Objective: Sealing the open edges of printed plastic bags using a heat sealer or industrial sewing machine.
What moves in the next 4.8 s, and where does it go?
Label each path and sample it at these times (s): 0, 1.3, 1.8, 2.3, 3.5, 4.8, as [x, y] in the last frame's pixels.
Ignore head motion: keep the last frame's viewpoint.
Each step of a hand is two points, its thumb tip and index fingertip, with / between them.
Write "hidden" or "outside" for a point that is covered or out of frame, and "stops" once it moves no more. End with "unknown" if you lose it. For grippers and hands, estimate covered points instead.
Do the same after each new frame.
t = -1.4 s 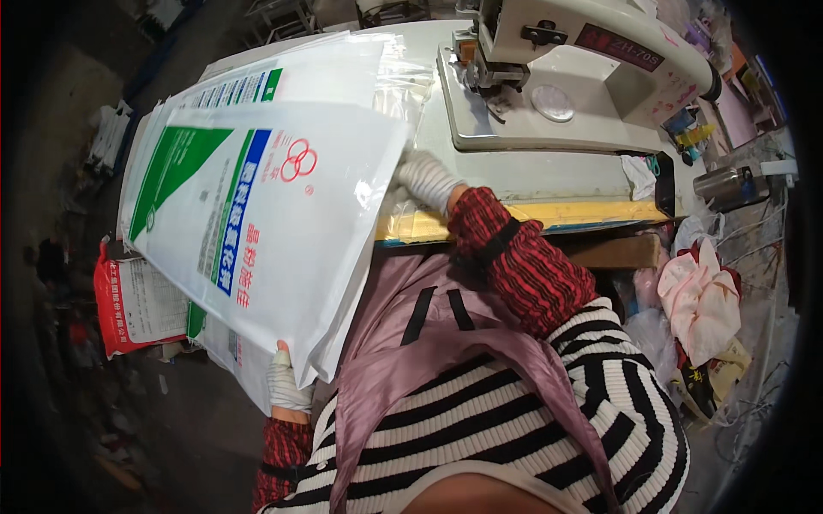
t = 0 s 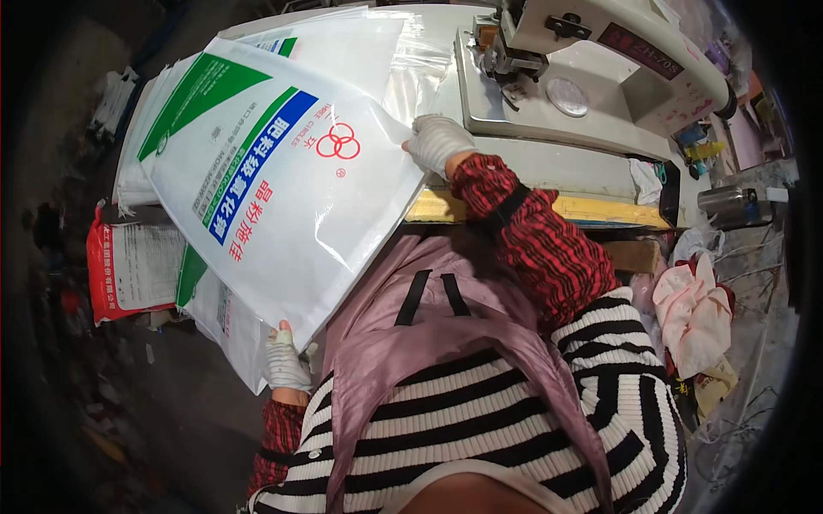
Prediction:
white printed plastic bag: [276, 184] [246, 288] [220, 283] stops
left hand: [281, 319]/[286, 322] [284, 373]/[286, 380] [277, 298]/[268, 295] [463, 251]/[438, 218] [497, 257]/[486, 259] [261, 84]/[273, 85]
right hand: [407, 146]/[422, 136] [328, 228]/[339, 224] [279, 168]/[272, 189] [412, 72]/[394, 81] [450, 73]/[452, 67] [317, 307]/[322, 288]

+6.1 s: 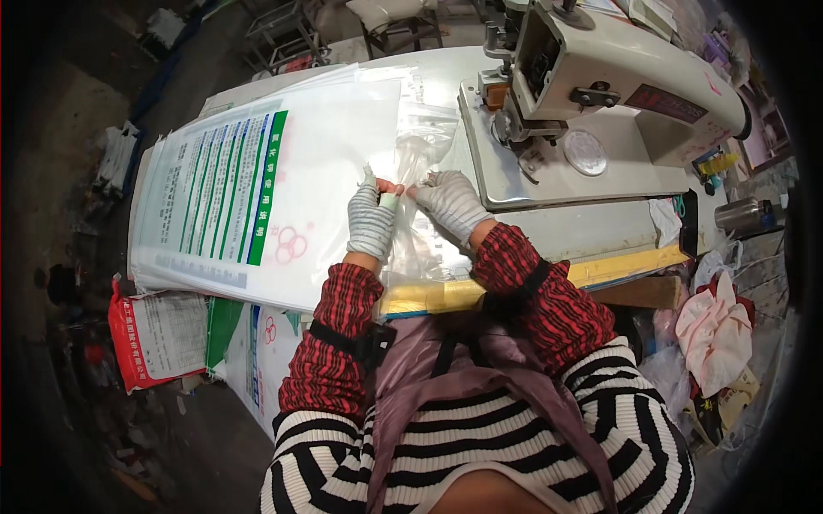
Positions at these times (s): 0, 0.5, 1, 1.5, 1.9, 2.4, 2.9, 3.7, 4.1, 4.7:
white printed plastic bag: [266, 190] [257, 198] [278, 254] [285, 283] [276, 295] [257, 328] [238, 342] [247, 352] [374, 242] [361, 181]
left hand: [397, 187]/[392, 193] [271, 201]/[277, 205] [317, 315]/[312, 313] [283, 366]/[282, 363] [295, 403]/[293, 393] [341, 424]/[325, 405] [260, 391]/[250, 385] [195, 444]/[204, 435] [245, 85]/[258, 87] [445, 133]/[435, 130]
right hand: [407, 190]/[417, 194] [405, 215]/[415, 215] [410, 215]/[400, 202] [477, 183]/[480, 165] [413, 209]/[414, 197] [368, 259]/[362, 259] [414, 311]/[407, 310] [435, 315]/[430, 313] [471, 333]/[462, 323] [545, 329]/[544, 288]

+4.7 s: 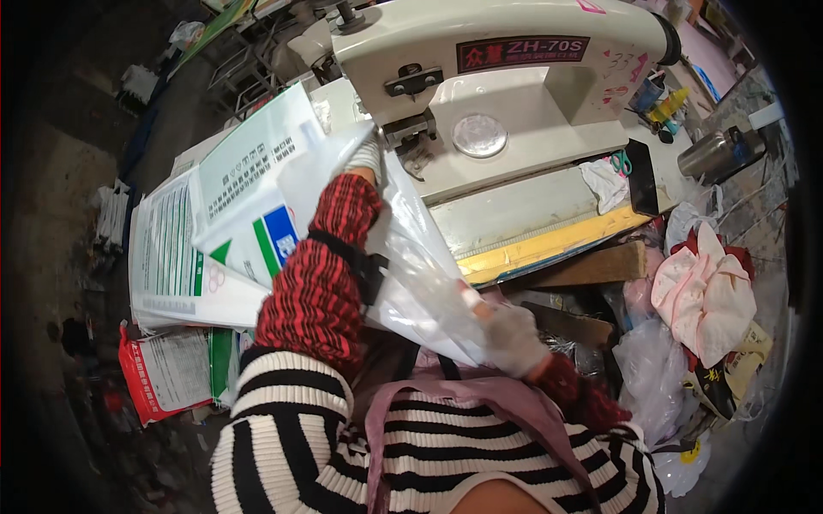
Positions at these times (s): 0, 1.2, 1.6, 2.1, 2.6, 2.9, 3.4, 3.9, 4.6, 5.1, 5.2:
white printed plastic bag: [283, 212] [274, 161] [273, 160] [286, 189] [294, 201] [297, 120] [294, 225] [284, 220] [292, 223] [258, 174] [248, 175]
left hand: [372, 152]/[365, 151] [355, 292]/[361, 270] [340, 271]/[352, 268] [418, 340]/[408, 335] [445, 335]/[445, 325] [384, 226]/[386, 211] [368, 238]/[374, 237] [385, 261]/[373, 231] [424, 280]/[424, 271] [419, 274]/[415, 265] [409, 250]/[409, 238]
right hand: [477, 323]/[462, 281] [410, 224]/[407, 192] [403, 225]/[410, 183] [410, 235]/[415, 197] [408, 206]/[408, 207] [405, 239]/[409, 206] [407, 238]/[418, 194] [406, 294]/[404, 286] [425, 244]/[412, 253] [404, 233]/[420, 233] [395, 222]/[408, 235]

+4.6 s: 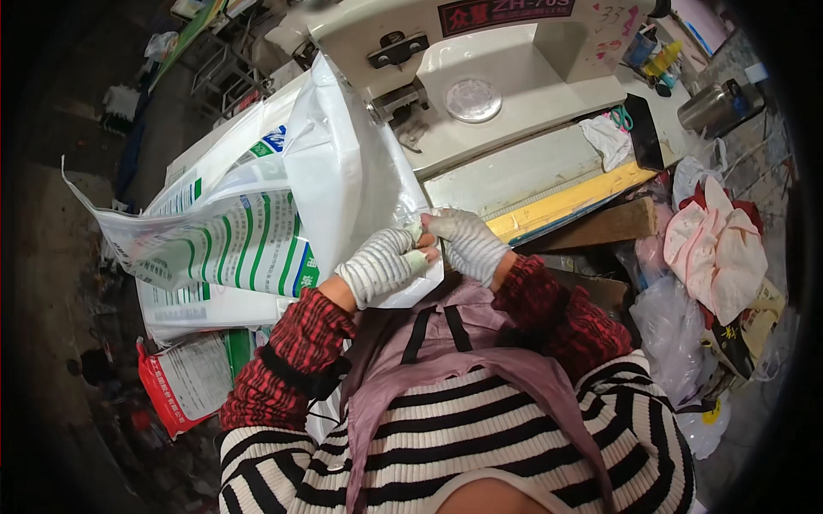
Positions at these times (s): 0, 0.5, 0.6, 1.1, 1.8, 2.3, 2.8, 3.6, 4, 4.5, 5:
white printed plastic bag: [289, 212] [244, 159] [233, 161] [183, 204] [187, 269] [237, 287] [243, 355] [228, 436] [256, 400] [234, 379] [234, 379]
white printed plastic bag: [206, 303] [206, 303] [206, 303] [206, 303] [206, 303] [206, 303] [206, 303] [206, 303] [206, 303] [206, 303] [150, 264]
left hand: [430, 253]/[429, 244] [425, 248]/[420, 239] [412, 224]/[411, 212] [390, 209]/[386, 193] [163, 296]/[172, 283] [251, 347]/[251, 337] [272, 398]/[274, 390] [327, 478]/[321, 482] [331, 451]/[337, 456] [282, 406]/[275, 407] [303, 204]/[291, 201]
right hand: [427, 217]/[415, 227] [405, 208]/[422, 205] [394, 198]/[410, 209] [314, 208]/[314, 196] [319, 298]/[305, 285] [352, 386]/[352, 381] [362, 240]/[367, 224] [282, 369]/[285, 351] [317, 326]/[321, 321] [338, 339]/[343, 339] [314, 219]/[318, 220]

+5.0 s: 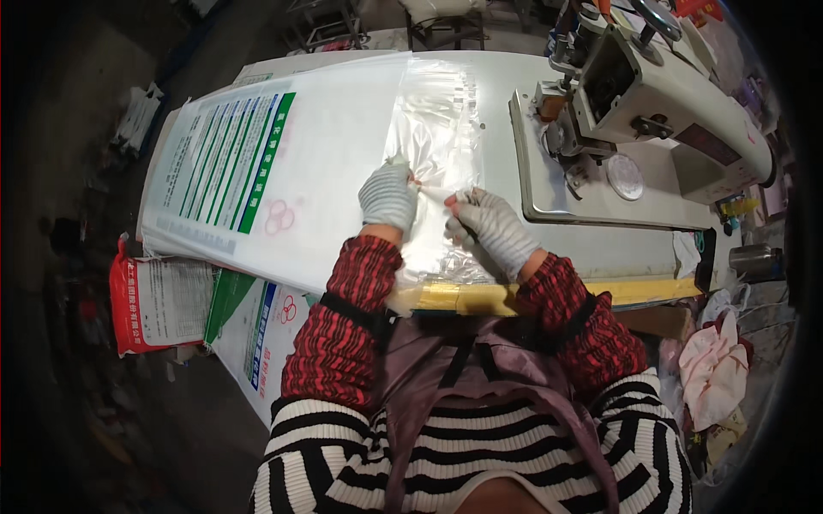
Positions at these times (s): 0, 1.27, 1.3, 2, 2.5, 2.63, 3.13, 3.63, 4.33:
white printed plastic bag: [270, 167] [281, 184] [282, 190] [285, 213] [281, 234] [285, 237] [272, 276] [277, 263] [420, 186]
left hand: [416, 180]/[403, 171] [329, 204]/[321, 212] [335, 213]/[327, 220] [281, 342]/[283, 344] [288, 396]/[294, 388] [300, 406]/[303, 395] [407, 386]/[394, 359] [246, 414]/[234, 391] [466, 25]/[421, 19]
right hand: [449, 209]/[446, 209] [436, 258]/[425, 242] [409, 287]/[398, 274] [515, 185]/[532, 159] [464, 170]/[463, 168] [445, 152]/[444, 145] [391, 277]/[379, 277] [448, 302]/[448, 306] [506, 339]/[498, 314]

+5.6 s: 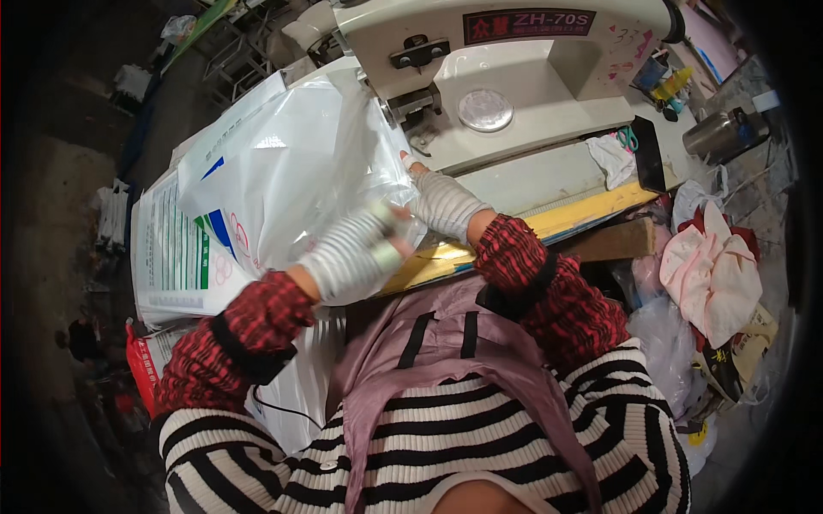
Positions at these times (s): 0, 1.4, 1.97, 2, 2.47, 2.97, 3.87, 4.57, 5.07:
white printed plastic bag: [283, 173] [272, 181] [286, 200] [286, 200] [287, 194] [298, 175] [292, 185] [283, 166] [281, 167]
left hand: [402, 254]/[389, 229] [382, 300]/[400, 266] [434, 342]/[432, 333] [432, 342]/[429, 334] [425, 334]/[432, 325] [403, 300]/[404, 286] [425, 272]/[422, 274] [389, 223]/[375, 221] [436, 243]/[426, 242]
right hand: [410, 193]/[408, 157] [428, 220]/[421, 174] [400, 238]/[396, 219] [402, 243]/[398, 220] [396, 193]/[405, 170] [408, 178]/[408, 150] [412, 186]/[407, 156] [415, 253]/[413, 256] [431, 214]/[421, 220]

